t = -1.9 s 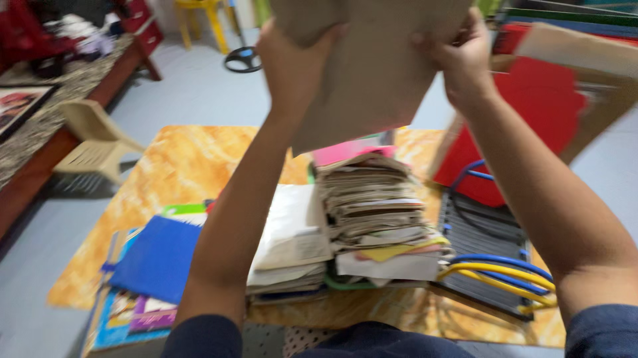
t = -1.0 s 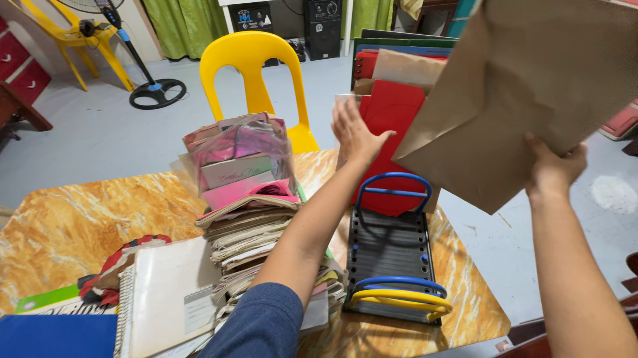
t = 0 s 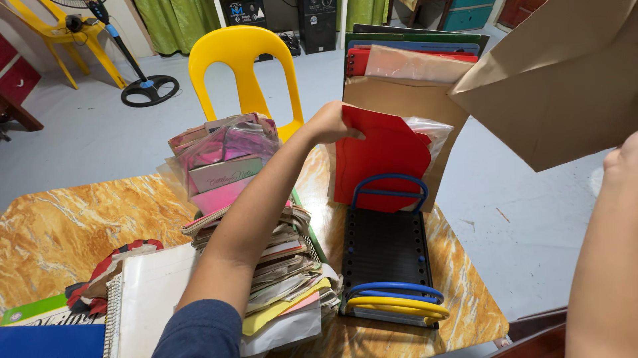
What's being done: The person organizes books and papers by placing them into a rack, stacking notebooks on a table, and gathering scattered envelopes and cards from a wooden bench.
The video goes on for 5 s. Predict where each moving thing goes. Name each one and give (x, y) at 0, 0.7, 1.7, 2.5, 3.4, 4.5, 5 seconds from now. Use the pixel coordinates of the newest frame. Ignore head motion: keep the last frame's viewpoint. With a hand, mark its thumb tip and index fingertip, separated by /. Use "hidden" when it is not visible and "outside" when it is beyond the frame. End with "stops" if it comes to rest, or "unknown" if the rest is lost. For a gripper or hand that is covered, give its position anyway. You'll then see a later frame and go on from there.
brown paper envelope: (563, 75) (411, 77) (419, 69) (416, 71) (399, 70) hidden hidden
red folder in clear plastic sleeve: (384, 159) (407, 148) (404, 145) (403, 143) (395, 141) hidden hidden
blue zippered pouch: (52, 342) (52, 342) (52, 342) (52, 342) (52, 342) (52, 342) (68, 354)
left hand: (360, 139)/(364, 121) (394, 116)/(393, 101) (382, 120)/(336, 107) (373, 133)/(346, 130) (365, 145)/(317, 133) (129, 318)/(92, 310) outside
right hand: (614, 101)/(623, 91) (451, 146)/(438, 141) (448, 142)/(448, 146) (448, 141)/(448, 149) (421, 154)/(453, 150) (233, 277)/(219, 262) outside

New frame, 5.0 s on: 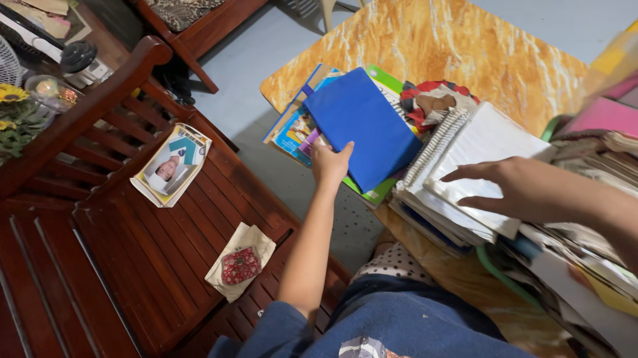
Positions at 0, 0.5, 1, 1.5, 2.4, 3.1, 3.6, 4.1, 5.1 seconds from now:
blue zippered pouch: (362, 127) (386, 97) (428, 135) stops
purple and green Writing workbook: (344, 164) (344, 164) (327, 120) (339, 127) outside outside outside outside outside
blue English textbook: (297, 131) (297, 131) (307, 71) (309, 89) outside hidden hidden hidden outside
left hand: (349, 143)/(320, 135) (354, 102)/(350, 91) (316, 112)/(300, 100) (322, 121)/(311, 121) outside outside outside outside outside
right hand: (457, 204)/(443, 175) (427, 186)/(410, 164) (432, 181)/(415, 157) (436, 174)/(421, 149) outside/(637, 11) unknown

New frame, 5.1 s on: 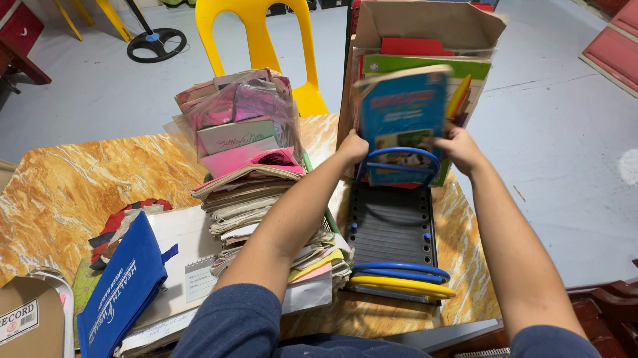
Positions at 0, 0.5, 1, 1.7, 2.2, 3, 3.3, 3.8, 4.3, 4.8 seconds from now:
purple and green Writing workbook: (454, 85) (444, 67) (419, 69) (430, 63) stops
blue English textbook: (402, 127) (419, 128) (418, 133) (414, 127) (416, 127) (412, 130) (428, 145) stops
left hand: (362, 142)/(360, 133) (388, 118)/(369, 81) (381, 127)/(369, 117) (375, 127)/(364, 122) (376, 130)/(363, 123) (374, 129)/(359, 127) (387, 142)/(371, 124) (426, 262)/(424, 243) outside outside
right hand: (431, 135)/(429, 127) (441, 139)/(438, 134) (431, 156)/(439, 163) (432, 146)/(440, 140) (433, 146)/(442, 141) (448, 139)/(457, 133) (444, 147)/(451, 134) (442, 275)/(436, 250) outside outside

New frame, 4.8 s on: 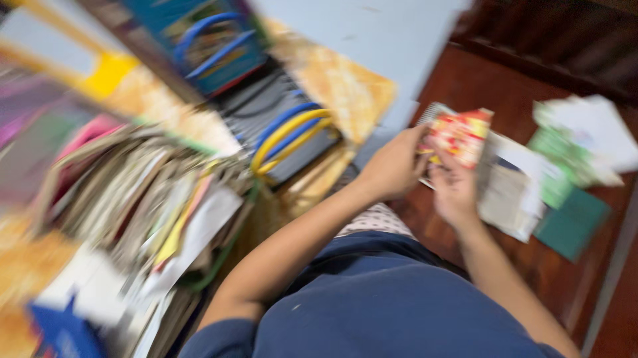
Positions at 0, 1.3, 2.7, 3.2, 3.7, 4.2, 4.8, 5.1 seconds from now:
blue zippered pouch: (68, 333) outside (20, 347) stops
brown Record book: outside outside outside outside outside outside (210, 12) (214, 11)
left hand: (430, 155)/(427, 121) (111, 357)/outside outside outside (144, 37)/(144, 24) (158, 29)/(152, 14) (176, 65)/(175, 57) (179, 67)/(179, 65)
right hand: (428, 165)/(428, 140) outside/(95, 352) outside/(64, 357) (18, 88)/(18, 89) (244, 19)/outside (250, 10)/outside (272, 37)/(265, 25) (272, 42)/(268, 30)

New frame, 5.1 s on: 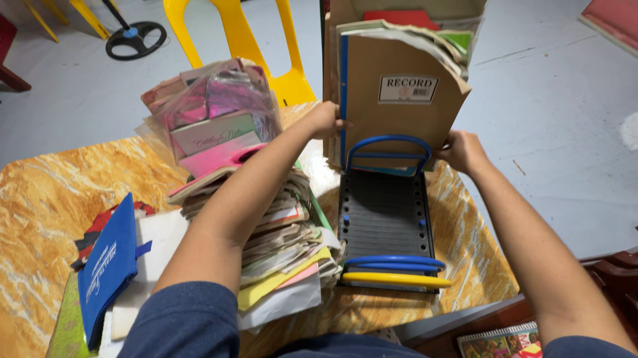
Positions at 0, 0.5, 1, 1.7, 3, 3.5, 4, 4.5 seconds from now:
purple and green Writing workbook: (457, 40) (457, 40) (457, 40) (457, 40) (457, 40) (457, 40) (442, 37) (430, 41)
blue English textbook: (389, 171) (389, 171) (389, 171) (413, 74) hidden (406, 178) (413, 183) (413, 183)
brown Record book: (401, 101) (400, 106) (401, 109) (405, 126) (384, 112) (390, 98) (395, 96) (380, 99)
left hand: (348, 126)/(349, 123) (357, 127)/(351, 117) (369, 117)/(365, 107) (366, 127)/(368, 107) (365, 78)/(312, 57) (360, 72)/(329, 53) (350, 83)/(344, 65) (336, 84)/(331, 78)
right hand: (432, 152)/(435, 142) (432, 160)/(430, 152) (486, 88)/(431, 98) (439, 92)/(435, 91) unknown

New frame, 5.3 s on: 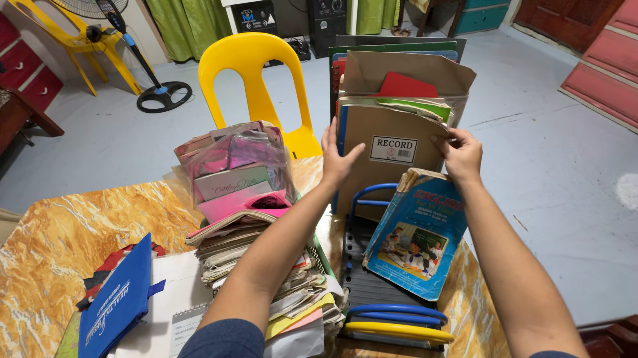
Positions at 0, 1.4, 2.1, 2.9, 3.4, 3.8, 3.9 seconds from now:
red folder in clear plastic sleeve: (407, 87) (421, 83) (403, 97) stops
blue English textbook: (419, 234) (419, 234) (419, 234) (447, 246) (422, 192) (409, 194) (411, 193)
brown Record book: (389, 157) (412, 160) (395, 170) stops
left hand: (363, 148)/(330, 123) (372, 163)/(339, 161) (364, 196)/(354, 187) (403, 238)/(392, 199) (378, 195)/(376, 169) (375, 199)/(370, 195) (379, 198)/(373, 195)
right hand: (432, 138)/(437, 132) (442, 156)/(453, 158) (449, 188)/(458, 181) (474, 232)/(466, 190) (440, 188)/(462, 167) (429, 204)/(435, 193) (425, 206)/(433, 192)

